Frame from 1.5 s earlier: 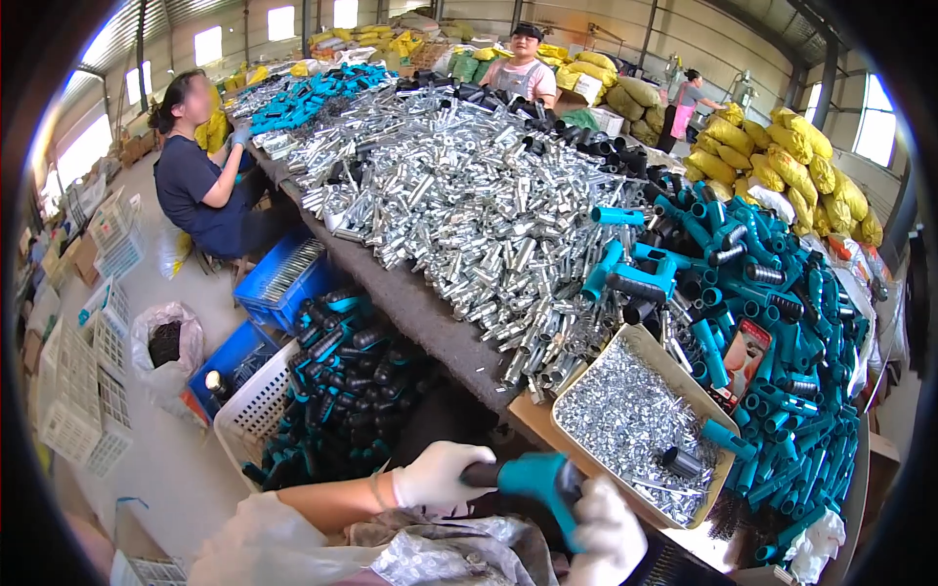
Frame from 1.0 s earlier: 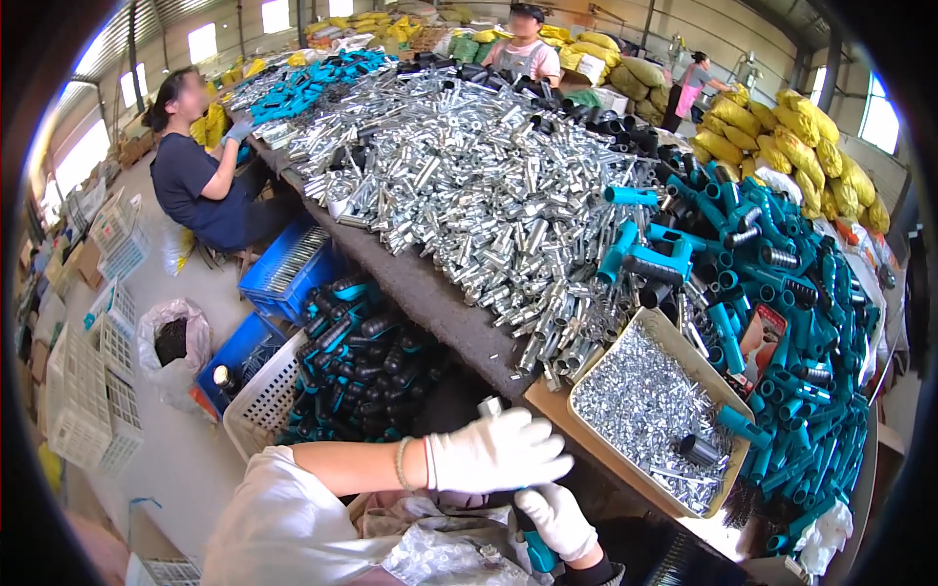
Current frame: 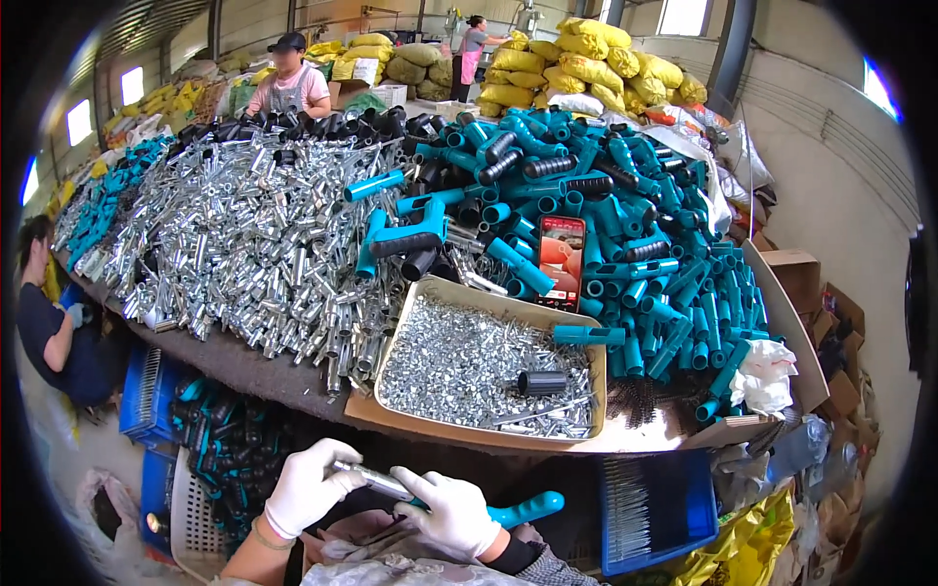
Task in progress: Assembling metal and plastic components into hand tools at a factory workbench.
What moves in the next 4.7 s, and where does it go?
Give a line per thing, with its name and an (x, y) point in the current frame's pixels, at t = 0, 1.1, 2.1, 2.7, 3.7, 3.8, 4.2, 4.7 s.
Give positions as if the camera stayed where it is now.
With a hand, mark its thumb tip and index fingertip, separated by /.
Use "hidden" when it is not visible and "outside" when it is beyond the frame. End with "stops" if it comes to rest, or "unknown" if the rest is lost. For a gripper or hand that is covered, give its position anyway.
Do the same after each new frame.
left hand: (357, 470)/(351, 462) (386, 511)/(384, 488) (406, 510)/(429, 499) (411, 481)/(421, 463) (464, 569)/(480, 570) (461, 560)/(480, 562) (439, 524)/(442, 461) (418, 522)/(422, 503)
right hand: (401, 508)/(397, 466) (418, 517)/(416, 494) (396, 525)/(394, 519) (387, 537)/(373, 519) (444, 520)/(427, 510) (445, 520)/(428, 510) (479, 488)/(455, 475) (443, 461)/(441, 458)

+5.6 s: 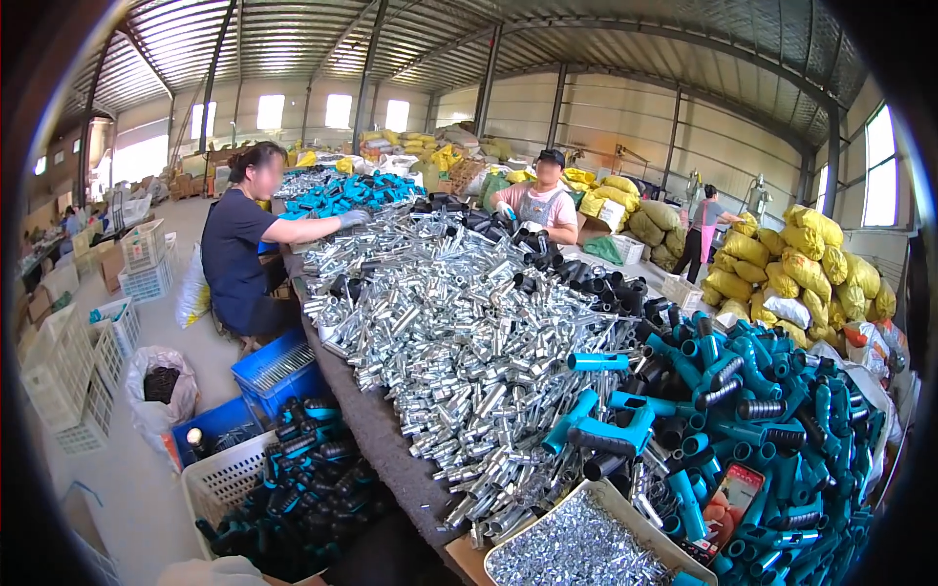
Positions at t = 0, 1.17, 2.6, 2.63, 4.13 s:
left hand: outside outside (216, 443)/(216, 402) (225, 438)/(224, 398) (488, 516)/(485, 500)
right hand: (458, 574)/(466, 569) outside outside outside (424, 569)/(427, 562)

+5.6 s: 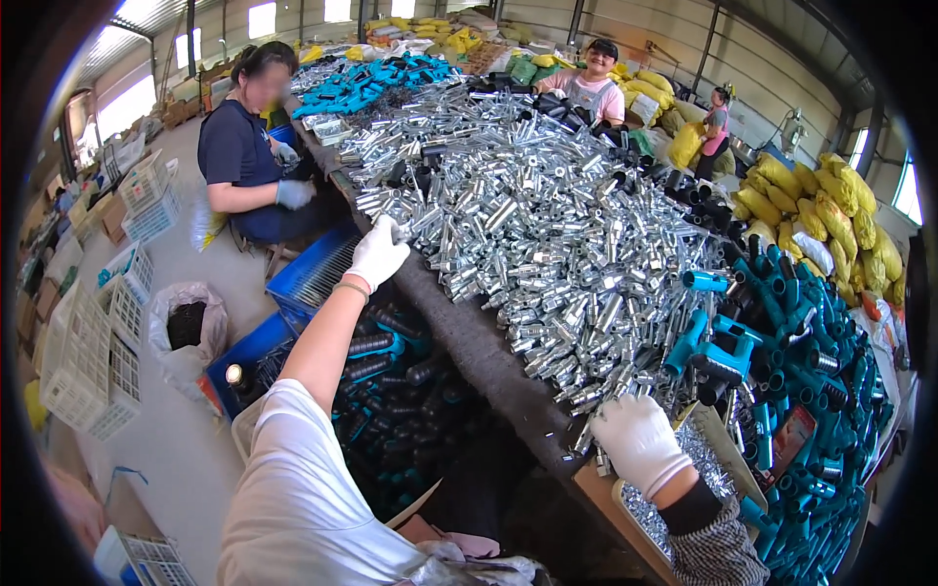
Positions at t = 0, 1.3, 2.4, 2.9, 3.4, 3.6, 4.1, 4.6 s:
metal tube with flat tab: hidden (585, 539) (557, 551) (586, 533) (594, 547) (570, 572) outside (541, 582)
slotted metal cylinder: hidden (623, 578) hidden hidden (612, 579) outside hidden hidden
left hand: (406, 245)/(399, 232) (603, 533)/(603, 539) outside/(587, 567) (585, 546)/(595, 509) (594, 552)/(605, 522) outside/(592, 565) outside outside/(554, 578)
right hand: (609, 440)/(608, 436) (603, 580)/(610, 565) (700, 470)/(713, 463) (675, 562)/(682, 546) outside/(614, 574) outside/(601, 584) outside outside

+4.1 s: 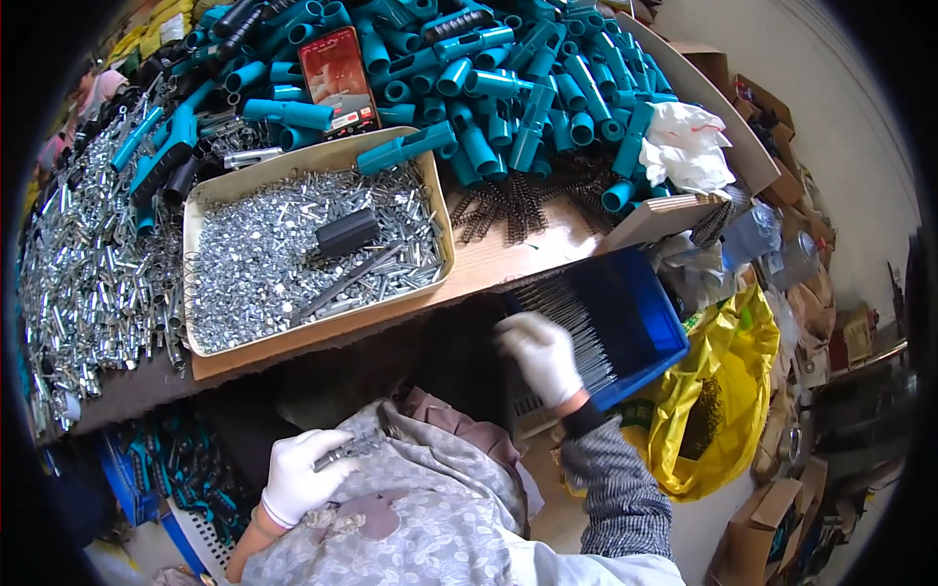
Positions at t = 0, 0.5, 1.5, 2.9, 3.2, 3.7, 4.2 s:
metal tube with flat tab: (334, 456) (333, 447) (238, 440) (266, 470) (261, 472) (269, 474) (278, 473)
slotted metal cylinder: hidden hidden (245, 396) (291, 441) (283, 443) (297, 446) (308, 452)
steel firing pin rod: hidden hidden (313, 421) (332, 404) (356, 381) (339, 409) (337, 428)
small coil spring: hidden hidden (251, 369) (308, 417) (299, 421) (315, 425) hidden
left hand: (361, 468)/(349, 442) (359, 456)/(338, 430) (259, 439)/(237, 414) (288, 468)/(268, 441) (277, 468)/(264, 444) (296, 477)/(279, 448) (304, 478)/(291, 450)
right hand: (510, 348)/(504, 340) (566, 346)/(563, 339) (312, 429)/(306, 410) (343, 401)/(340, 388) (377, 371)/(374, 358) (340, 425)/(336, 404) (328, 450)/(322, 423)

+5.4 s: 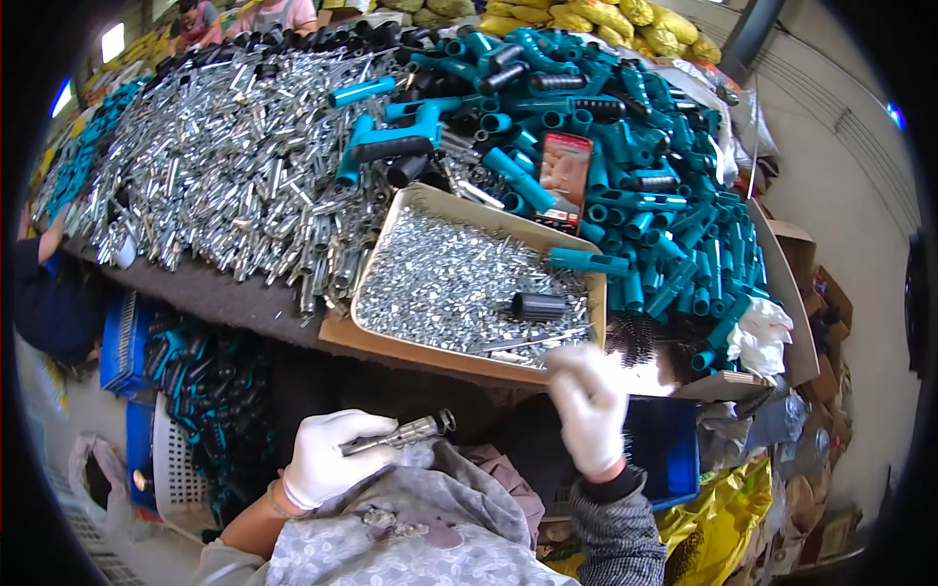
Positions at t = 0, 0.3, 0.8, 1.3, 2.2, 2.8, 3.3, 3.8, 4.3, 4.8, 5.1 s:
red smartphone: (563, 179) (563, 179) (572, 156) (564, 182) stops
metal tube with flat tab: (369, 442) (384, 444) (374, 440) (383, 473) (370, 459) hidden hidden hidden hidden hidden hidden
slotted metal cylinder: (418, 429) (431, 434) (422, 425) (441, 476) hidden hidden hidden hidden hidden hidden hidden
teal slotted plastic sleeve: hidden hidden hidden (471, 412) (434, 452) (430, 479) (436, 442) (407, 432) (401, 446) (409, 450) (409, 418)
left hand: (396, 457)/(389, 427) (410, 458)/(404, 430) (403, 451)/(396, 421) (412, 493)/(416, 461) (402, 483)/(397, 440) (438, 502)/(445, 453) (428, 468)/(432, 422) (404, 458)/(400, 416) (415, 460)/(408, 430) (403, 470)/(403, 433) (391, 441)/(396, 402)
right hand: (554, 378)/(547, 361) (625, 270)/(624, 256) (551, 192)/(559, 180) (508, 390)/(505, 382) (447, 466)/(445, 441) (437, 476)/(426, 434) (492, 294)/(506, 289) (447, 381)/(440, 370) (436, 443)/(435, 435) (419, 463)/(427, 439) (421, 354)/(437, 344)

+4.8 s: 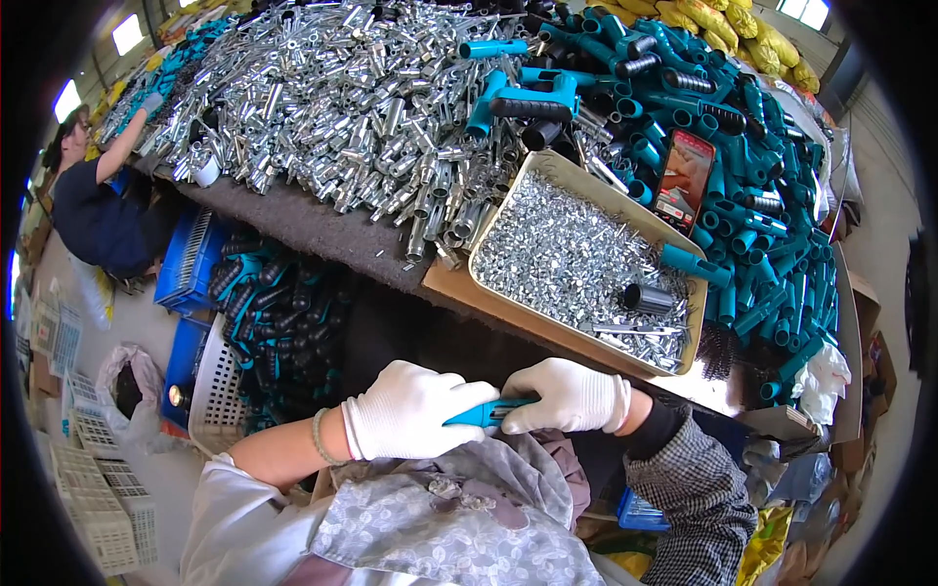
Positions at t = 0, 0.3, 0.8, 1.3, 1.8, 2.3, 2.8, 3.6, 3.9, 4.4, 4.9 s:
metal tube with flat tab: hidden hidden hidden hidden hidden hidden hidden hidden (432, 397) (445, 418) (459, 440)
teal slotted plastic sleeve: (491, 415) (500, 382) (494, 380) (492, 376) (490, 372) (493, 382) (479, 393) (491, 355) (476, 327) (497, 360) (506, 367)
left hand: (481, 434)/(491, 397) (474, 403)/(491, 363) (480, 403)/(488, 362) (478, 402)/(484, 357) (468, 399)/(484, 342) (475, 396)/(509, 325) (480, 414)/(496, 334) (476, 389)/(474, 349) (456, 342)/(475, 324) (479, 383)/(489, 353) (489, 387)/(501, 365)
right hand: (499, 430)/(507, 407) (530, 319)/(543, 313) (561, 260)/(573, 247) (575, 250)/(577, 252) (535, 321)/(532, 314) (511, 373)/(506, 360) (504, 403)/(495, 375) (548, 260)/(558, 259) (556, 298)/(549, 286) (505, 369)/(516, 349) (495, 375)/(504, 354)

